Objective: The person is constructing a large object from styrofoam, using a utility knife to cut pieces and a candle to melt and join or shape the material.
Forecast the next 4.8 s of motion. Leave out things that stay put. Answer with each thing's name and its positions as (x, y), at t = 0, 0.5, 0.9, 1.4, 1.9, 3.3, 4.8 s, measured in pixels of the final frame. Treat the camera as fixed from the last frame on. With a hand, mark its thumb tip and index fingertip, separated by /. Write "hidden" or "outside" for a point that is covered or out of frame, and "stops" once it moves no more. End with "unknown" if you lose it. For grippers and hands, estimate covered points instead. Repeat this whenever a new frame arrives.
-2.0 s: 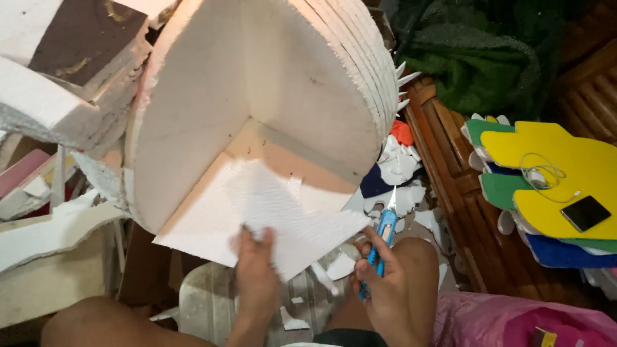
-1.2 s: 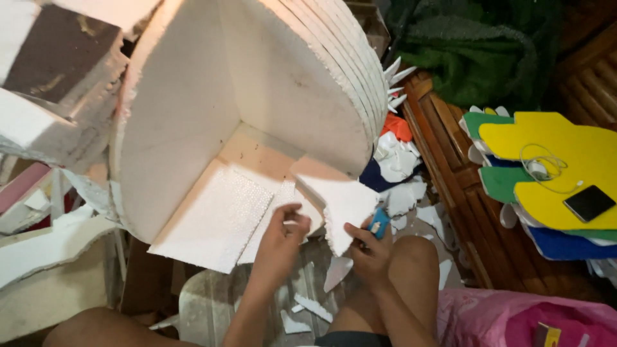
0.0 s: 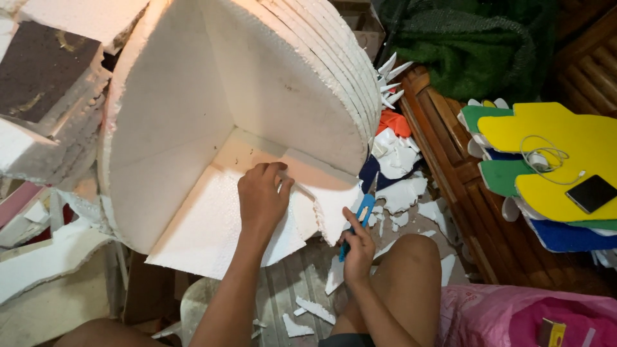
blue utility knife: (361, 218) (360, 220) (357, 221) (350, 276) (401, 228) (313, 217) (295, 230)
angular white styrofoam piece: (328, 193) (329, 193) (326, 194) (310, 232) (295, 241) (291, 226) (277, 229)
left hand: (291, 182)/(285, 169) (291, 182)/(283, 166) (286, 180)/(283, 162) (273, 218)/(276, 170) (271, 216)/(266, 197) (276, 221)/(272, 207) (261, 216)/(255, 207)
right hand: (348, 234)/(344, 208) (342, 218)/(353, 206) (342, 219)/(349, 212) (349, 270)/(352, 248) (394, 252)/(412, 205) (322, 264)/(318, 210) (320, 302)/(305, 239)

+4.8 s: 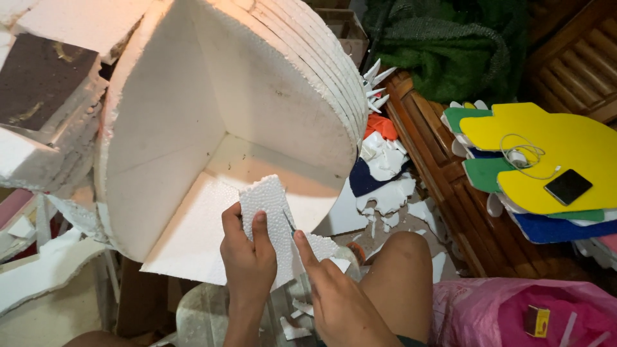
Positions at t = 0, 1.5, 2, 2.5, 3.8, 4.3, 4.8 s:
blue utility knife: (292, 227) (302, 267) (303, 262) (306, 263) (322, 218) (312, 233) (326, 239)
angular white styrofoam piece: (275, 227) (256, 234) (256, 241) (255, 242) (280, 259) (283, 262) (280, 268)
left hand: (259, 215)/(252, 207) (235, 206)/(228, 195) (240, 210)/(234, 198) (240, 211)/(235, 198) (259, 222)/(256, 213) (263, 224)/(261, 217) (260, 229)/(247, 213)
right hand: (319, 295)/(302, 236) (349, 321)/(306, 269) (354, 293)/(304, 263) (358, 291)/(306, 263) (311, 258)/(304, 243) (299, 259)/(302, 269) (316, 260)/(308, 260)

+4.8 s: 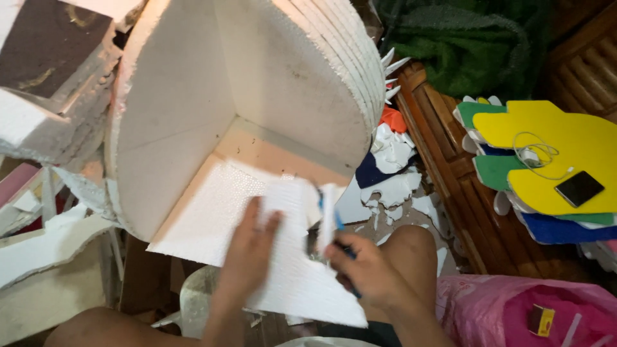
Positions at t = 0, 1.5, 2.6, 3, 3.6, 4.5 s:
blue utility knife: (338, 229) (368, 196) (369, 200) (370, 200) (369, 200) (364, 212)
angular white styrofoam piece: (291, 255) (328, 180) (333, 182) (334, 180) (334, 179) (337, 176)
thin styrofoam strip: (328, 218) (306, 271) stops
left hand: (274, 215)/(259, 198) (315, 188)/(310, 165) (323, 185)/(311, 160) (343, 201)/(325, 166) (320, 178)/(322, 160) (345, 210)/(344, 183)
right hand: (327, 249)/(318, 249) (348, 214)/(343, 198) (347, 213)/(348, 197) (345, 212)/(349, 197) (340, 210)/(348, 197) (345, 209)/(354, 198)

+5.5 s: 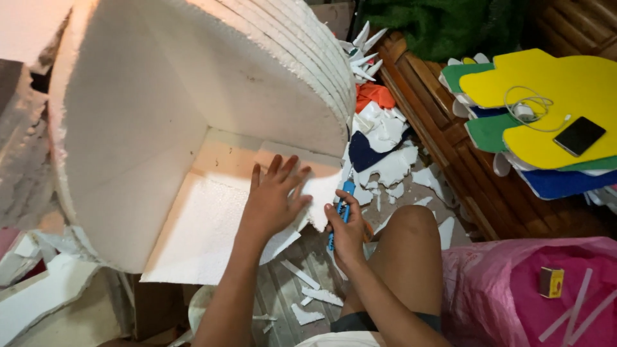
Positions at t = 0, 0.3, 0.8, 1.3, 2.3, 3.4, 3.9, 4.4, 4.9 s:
blue utility knife: (344, 204) (346, 205) (362, 233) (377, 214) (337, 205) (361, 184) (396, 181) (350, 219) (345, 228)
left hand: (311, 197)/(310, 170) (317, 202)/(314, 174) (315, 202)/(314, 174) (306, 197)/(307, 181) (312, 207)/(317, 172) (318, 207)/(323, 173) (323, 209)/(327, 174) (325, 209)/(329, 174) (319, 208)/(328, 175)
right hand: (329, 206)/(337, 194) (333, 204)/(338, 194) (352, 240)/(363, 205) (376, 236)/(375, 203) (338, 210)/(326, 207) (364, 186)/(353, 185) (382, 196)/(391, 192) (331, 218)/(339, 222) (329, 226)/(336, 235)

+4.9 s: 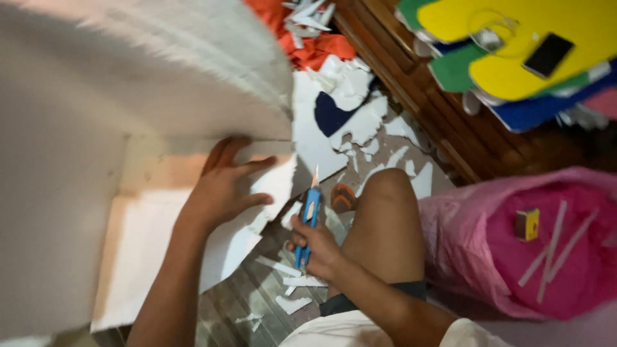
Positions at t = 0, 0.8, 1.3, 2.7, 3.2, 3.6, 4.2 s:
blue utility knife: (309, 214) (312, 220) (315, 217) (317, 259) (232, 295) (242, 278) (253, 298)
angular white styrofoam piece: (268, 175) (265, 185) (272, 179) (229, 146) stops
left hand: (271, 202)/(274, 163) (255, 210)/(256, 169) (260, 209)/(258, 172) (178, 211)/(183, 185) outside (172, 320)/(182, 325) (225, 314)/(221, 322)
right hand: (292, 216)/(301, 224) (296, 230)/(301, 230) (301, 231)/(303, 231) (313, 261)/(306, 242) (251, 299)/(241, 279) (256, 282)/(259, 284) (258, 297)/(264, 291)

